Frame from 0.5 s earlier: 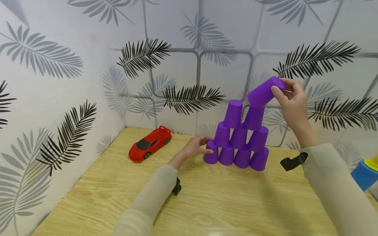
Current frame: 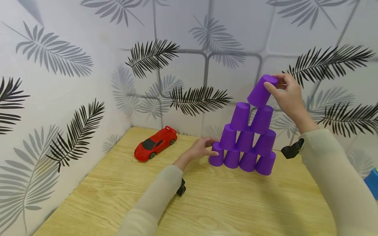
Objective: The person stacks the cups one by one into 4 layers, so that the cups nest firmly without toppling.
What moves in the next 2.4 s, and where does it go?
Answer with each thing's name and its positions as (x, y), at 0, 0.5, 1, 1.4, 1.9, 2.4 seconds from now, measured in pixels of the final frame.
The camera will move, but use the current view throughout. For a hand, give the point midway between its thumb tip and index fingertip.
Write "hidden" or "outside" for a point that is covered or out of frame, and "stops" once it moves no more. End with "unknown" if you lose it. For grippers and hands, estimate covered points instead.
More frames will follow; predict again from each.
right hand: (263, 83) (258, 85) (256, 85) (257, 86) (255, 93) (256, 93)

